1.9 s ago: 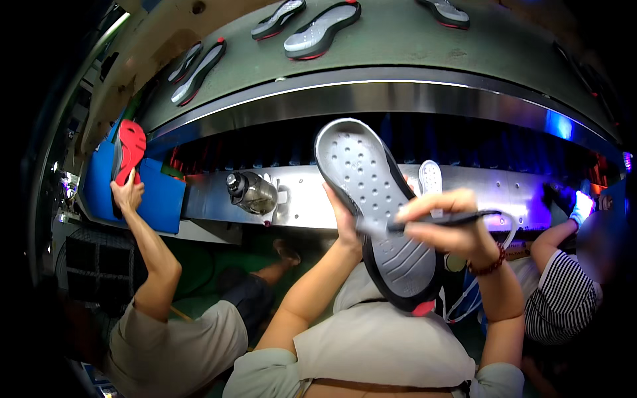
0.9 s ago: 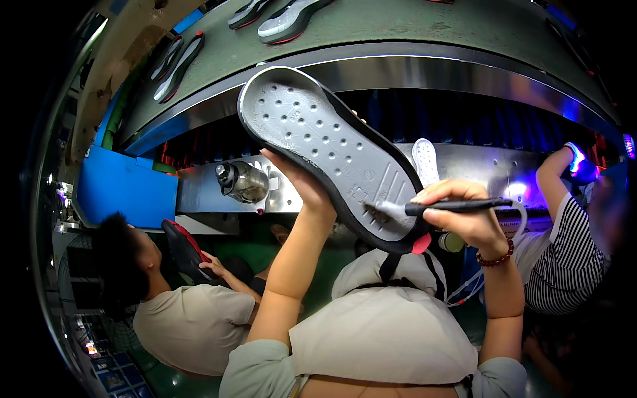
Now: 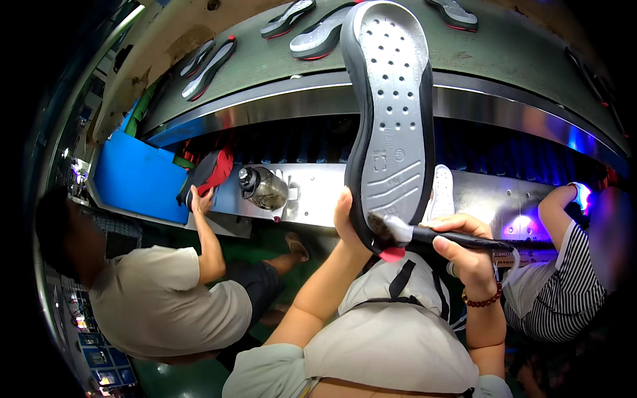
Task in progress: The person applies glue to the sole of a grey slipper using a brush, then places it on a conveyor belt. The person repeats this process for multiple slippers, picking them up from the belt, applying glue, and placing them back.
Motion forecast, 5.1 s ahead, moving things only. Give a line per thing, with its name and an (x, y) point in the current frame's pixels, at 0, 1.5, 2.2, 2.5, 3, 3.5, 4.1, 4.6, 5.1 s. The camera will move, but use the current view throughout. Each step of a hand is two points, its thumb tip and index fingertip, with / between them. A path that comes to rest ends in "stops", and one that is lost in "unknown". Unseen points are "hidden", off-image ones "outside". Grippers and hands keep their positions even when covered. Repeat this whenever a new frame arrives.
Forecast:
grey and black shoe sole with red tab: (391, 129) (437, 210) (427, 208) (422, 202) (423, 208) (416, 211) (388, 188) (408, 201) (397, 190)
black glue brush with tube: (438, 236) (467, 247) (487, 236) (503, 235) (471, 205) (458, 203) (419, 237) (436, 201) (451, 195)
left hand: (335, 191)/(388, 167) (406, 186)/(418, 197) (385, 193)/(406, 202) (370, 163)/(392, 189) (379, 171)/(427, 172) (368, 180)/(417, 178) (343, 171)/(386, 159) (352, 175)/(405, 166) (337, 165)/(391, 153)
right hand: (433, 244)/(432, 231) (456, 260)/(445, 250) (480, 249)/(471, 242) (491, 254)/(483, 238) (470, 217)/(471, 199) (454, 208)/(452, 195) (408, 230)/(408, 222) (411, 207)/(410, 193) (436, 201)/(431, 191)

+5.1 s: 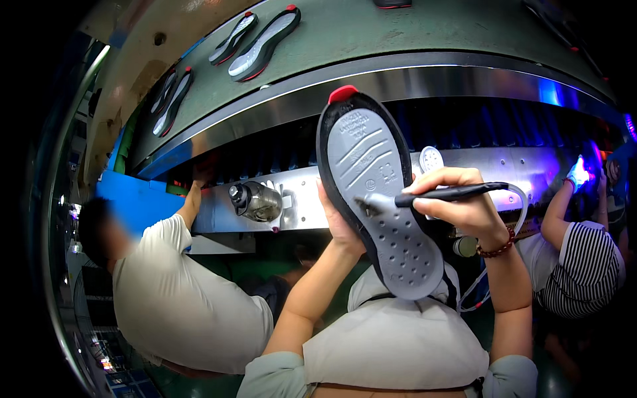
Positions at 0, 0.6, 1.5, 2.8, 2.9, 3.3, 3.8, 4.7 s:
grey and black shoe sole with red tab: (380, 194) (339, 173) (379, 145) (394, 225) (395, 224) (392, 225) (391, 221) (408, 204)
black glue brush with tube: (433, 196) (442, 221) (438, 246) (479, 244) (477, 228) (493, 235) (508, 213) (425, 221)
left hand: (315, 181)/(369, 157) (271, 173)/(339, 128) (329, 195)/(366, 177) (350, 201)/(374, 199) (346, 203)/(370, 201) (339, 208)/(364, 205) (327, 208)/(353, 207) (379, 200)/(407, 198)
right hand: (418, 205)/(412, 195) (428, 233)/(424, 222) (428, 257)/(421, 243) (470, 255)/(461, 246) (471, 248)/(463, 237) (485, 245)/(478, 237) (502, 229)/(495, 219) (418, 216)/(422, 207)

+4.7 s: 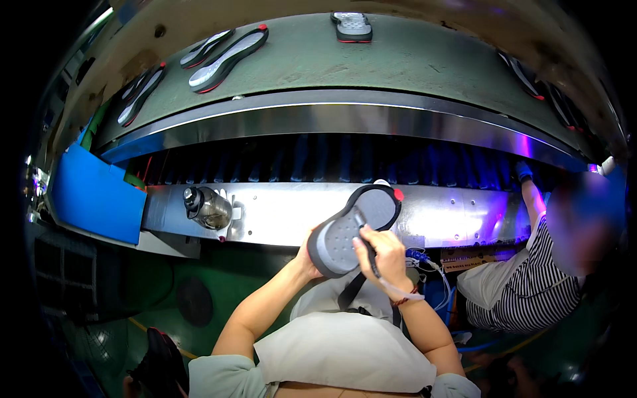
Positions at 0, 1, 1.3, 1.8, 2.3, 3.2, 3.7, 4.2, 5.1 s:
grey and black shoe sole with red tab: (353, 229) (401, 209) (437, 55) (427, 55) (412, 51) stops
black glue brush with tube: (368, 247) (450, 278) (444, 277) (443, 283) (435, 270) (418, 256) (426, 259) (432, 259) (407, 245)
left hand: (326, 222)/(354, 224) (354, 185)/(396, 205) (400, 64)/(426, 65) (437, 81)/(400, 53) (422, 145)/(420, 114) (354, 271)/(359, 285) (359, 279)/(365, 285) (361, 281)/(368, 272) (342, 289)/(344, 276)
right hand: (362, 241)/(366, 233) (464, 277)/(450, 270) (457, 274)/(442, 270) (457, 278)/(442, 276) (456, 263)/(439, 263) (437, 245)/(420, 250) (441, 247)/(424, 251) (449, 249)/(431, 251) (421, 231)/(405, 237)

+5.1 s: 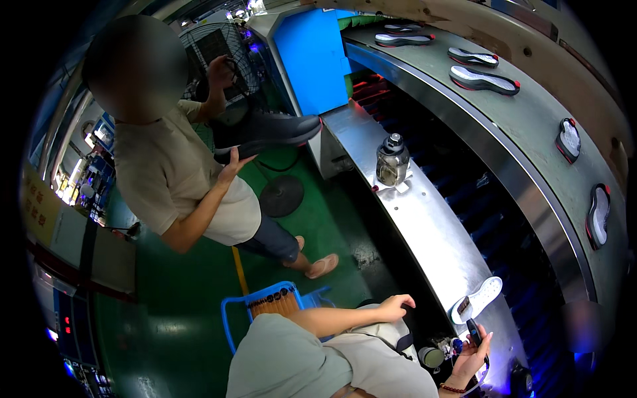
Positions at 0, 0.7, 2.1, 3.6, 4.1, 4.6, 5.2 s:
black glue brush with tube: (475, 333) (458, 332) (476, 347) (468, 338) (475, 350) (478, 355) (477, 346)
left hand: (401, 311)/(413, 305) (392, 297)/(400, 296) (395, 327)/(411, 317) (318, 342)/(343, 333) (335, 339)/(352, 338) (348, 342)/(362, 342) (342, 348)/(358, 345)
right hand: (492, 335)/(480, 327) (474, 336)/(466, 326) (490, 351)/(486, 341) (481, 345)/(474, 336) (487, 353)/(481, 345) (488, 360)/(482, 350) (490, 353)/(482, 342)

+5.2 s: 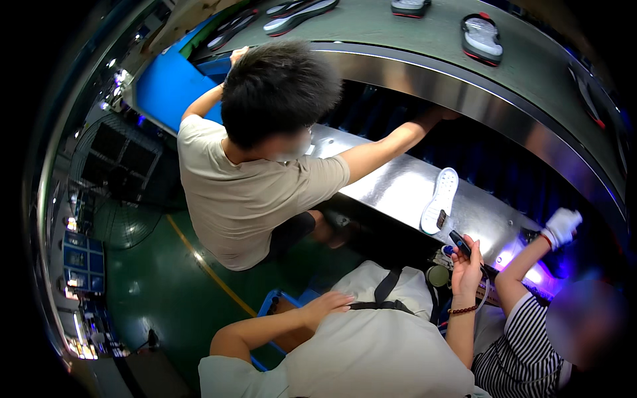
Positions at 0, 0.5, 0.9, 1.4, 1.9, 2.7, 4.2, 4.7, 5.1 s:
black glue brush with tube: (461, 244) (452, 237) (438, 221) (400, 205) (388, 201) (400, 204) (418, 257) (419, 241) (452, 240)
left hand: (339, 319)/(349, 308) (337, 335)/(348, 313) (338, 333)/(346, 309) (332, 334)/(334, 307) (333, 328)/(332, 302) (321, 321)/(323, 297) (301, 294)/(308, 287) (304, 289)/(312, 283) (379, 180)/(397, 174)
right hand: (479, 242)/(465, 236) (470, 233)/(455, 229) (454, 211)/(441, 211) (404, 183)/(398, 188) (385, 180)/(381, 185) (411, 187)/(405, 189) (438, 259)/(424, 250) (438, 242)/(424, 234) (471, 244)/(457, 233)

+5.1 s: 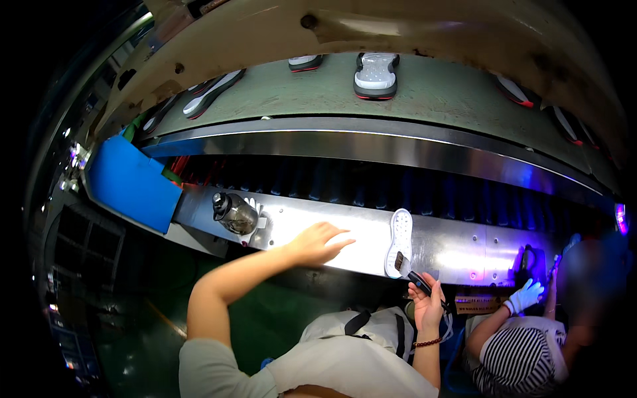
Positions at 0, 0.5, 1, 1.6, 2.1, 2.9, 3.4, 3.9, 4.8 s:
black glue brush with tube: (420, 283) (438, 305) (435, 311) (439, 284) (430, 297) (423, 232) (388, 254) (424, 229) (437, 258)
grey and black shoe sole with red tab: (513, 90) (513, 90) (504, 91) (405, 136) (367, 173) (380, 253) (378, 240) (389, 247) (389, 204)
left hand: (338, 250)/(354, 242) (506, 121)/(506, 99) (487, 106)/(477, 93) (346, 165)/(365, 153) (305, 201)/(346, 189) (347, 207)/(392, 220) (345, 208)/(385, 214) (343, 201)/(384, 203) (330, 166)/(394, 165)
right hand: (439, 282)/(424, 275) (449, 305)/(437, 297) (446, 312)/(435, 302) (437, 288)/(441, 278) (430, 298)/(435, 292) (415, 231)/(416, 222) (382, 253)/(385, 243) (407, 233)/(407, 223) (416, 265)/(415, 254)

